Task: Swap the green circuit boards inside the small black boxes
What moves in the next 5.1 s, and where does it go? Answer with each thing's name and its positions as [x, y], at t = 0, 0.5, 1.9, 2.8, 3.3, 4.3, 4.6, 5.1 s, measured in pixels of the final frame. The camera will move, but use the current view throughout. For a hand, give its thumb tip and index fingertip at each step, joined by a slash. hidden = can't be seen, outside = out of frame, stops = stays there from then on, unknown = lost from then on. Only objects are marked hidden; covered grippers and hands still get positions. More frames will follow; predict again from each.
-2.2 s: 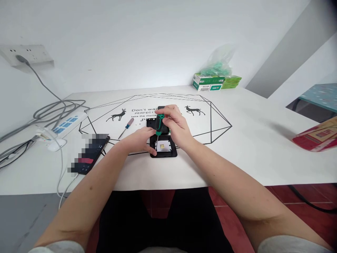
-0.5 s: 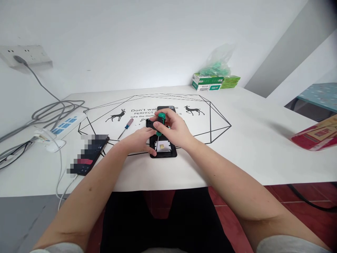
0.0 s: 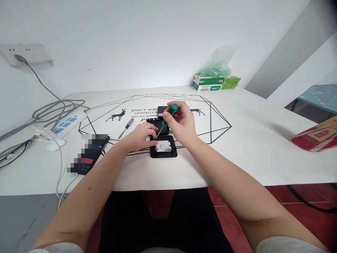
left hand: [158, 144]/[155, 142] [146, 130]/[149, 132] [158, 156]/[154, 145] stops
right hand: [162, 113]/[167, 107] [162, 114]/[166, 108] [162, 114]/[163, 110] [160, 116]/[163, 110] [160, 116]/[164, 111] [165, 121]/[159, 113] [171, 118]/[168, 113] [172, 112]/[171, 114]

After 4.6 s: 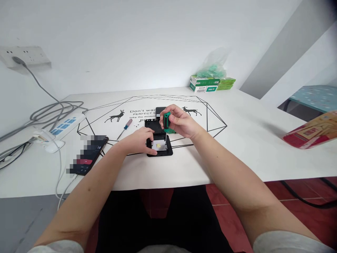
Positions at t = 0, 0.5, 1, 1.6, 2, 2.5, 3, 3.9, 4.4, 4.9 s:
right hand: [168, 118]/[165, 113] [169, 112]/[168, 115] [167, 112]/[164, 110] [166, 113]/[162, 114] [165, 115]/[164, 110] [168, 110]/[165, 112] [163, 118]/[166, 113] [160, 119]/[169, 110] [168, 113]/[161, 112] [161, 117]/[168, 110]

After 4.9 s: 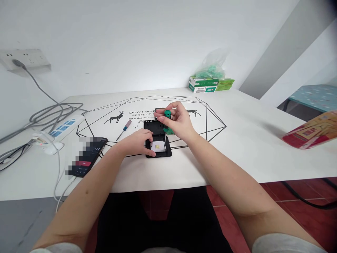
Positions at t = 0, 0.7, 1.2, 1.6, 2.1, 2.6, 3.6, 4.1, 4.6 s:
green and black screwdriver: [166, 125] [165, 120] [162, 117] [167, 116] [169, 119] hidden hidden [189, 125] [189, 125]
silver metal plate with yellow pad: [158, 146] [158, 146] [158, 146] [158, 146] [158, 146] [158, 146] [158, 146] [157, 146] [175, 139]
left hand: [155, 156]/[151, 146] [156, 155]/[151, 146] [155, 137]/[151, 141] [153, 134]/[148, 137] [144, 124]/[137, 112] [152, 144]/[148, 126] [152, 148]/[149, 133] stops
right hand: [159, 118]/[167, 111] [166, 109]/[167, 102] [167, 108]/[171, 102] [171, 106]/[175, 100] [171, 109]/[169, 103] [187, 120]/[185, 116] [165, 132]/[164, 128] [160, 153]/[156, 147] [181, 144]/[177, 136]

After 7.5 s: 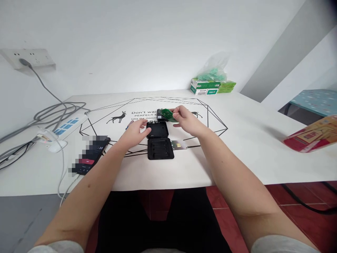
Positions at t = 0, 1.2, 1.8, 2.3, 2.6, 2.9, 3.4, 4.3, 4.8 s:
green circuit board: [167, 114] [156, 127] stops
left hand: [151, 128]/[149, 122] [152, 132]/[148, 126] [152, 133]/[149, 127] [152, 135]/[150, 126] [151, 134]/[149, 125] [152, 135]/[148, 128] [152, 136]/[149, 128] [151, 132]/[150, 126] [154, 157]/[152, 145]
right hand: [171, 115]/[174, 116] [160, 131]/[165, 132] [161, 131]/[165, 131] [161, 131]/[164, 127] [161, 132]/[164, 128] [164, 135]/[166, 132] [165, 134]/[167, 130] [179, 150]/[178, 140] [181, 153]/[181, 143]

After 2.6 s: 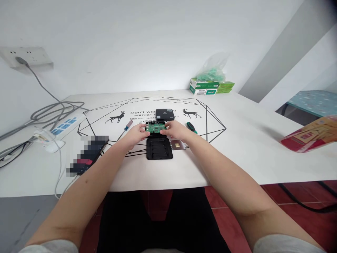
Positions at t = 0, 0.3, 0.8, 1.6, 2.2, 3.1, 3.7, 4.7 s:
green and black screwdriver: [191, 126] [191, 126] [191, 126] [191, 126] [191, 126] [191, 126] [191, 126] [169, 118]
silver metal plate with yellow pad: [177, 145] [177, 145] [177, 145] [178, 144] [179, 144] [158, 143] [159, 146] [159, 146]
left hand: [150, 134]/[148, 125] [151, 135]/[147, 128] [151, 136]/[148, 128] [150, 131]/[149, 125] [153, 157]/[150, 145] [155, 153]/[151, 145] [155, 153]/[153, 145] [133, 131]/[136, 130]
right hand: [160, 132]/[163, 128] [163, 134]/[165, 132] [164, 134]/[166, 130] [178, 150]/[177, 140] [180, 153]/[180, 143] [161, 150]/[159, 144] [160, 155]/[160, 149] [175, 104]/[179, 111]

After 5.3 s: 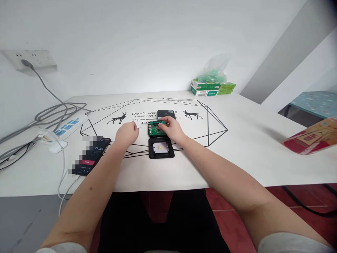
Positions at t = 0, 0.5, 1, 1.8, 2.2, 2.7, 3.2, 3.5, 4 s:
green and black screwdriver: [158, 122] [158, 121] [161, 121] [161, 121] [162, 119] [163, 119] [164, 119] stops
left hand: [136, 129]/[137, 132] [138, 132]/[140, 126] [137, 133]/[143, 132] [142, 131]/[145, 133] [142, 129]/[145, 133] [143, 130]/[145, 134] [145, 130]/[146, 135] [148, 132]/[149, 138] [150, 134]/[150, 139]
right hand: [159, 124]/[160, 121] [164, 118]/[167, 116] [163, 119]/[165, 117] [164, 115]/[168, 114] [166, 113]/[169, 113] [167, 112]/[170, 112] [167, 110]/[171, 113] stops

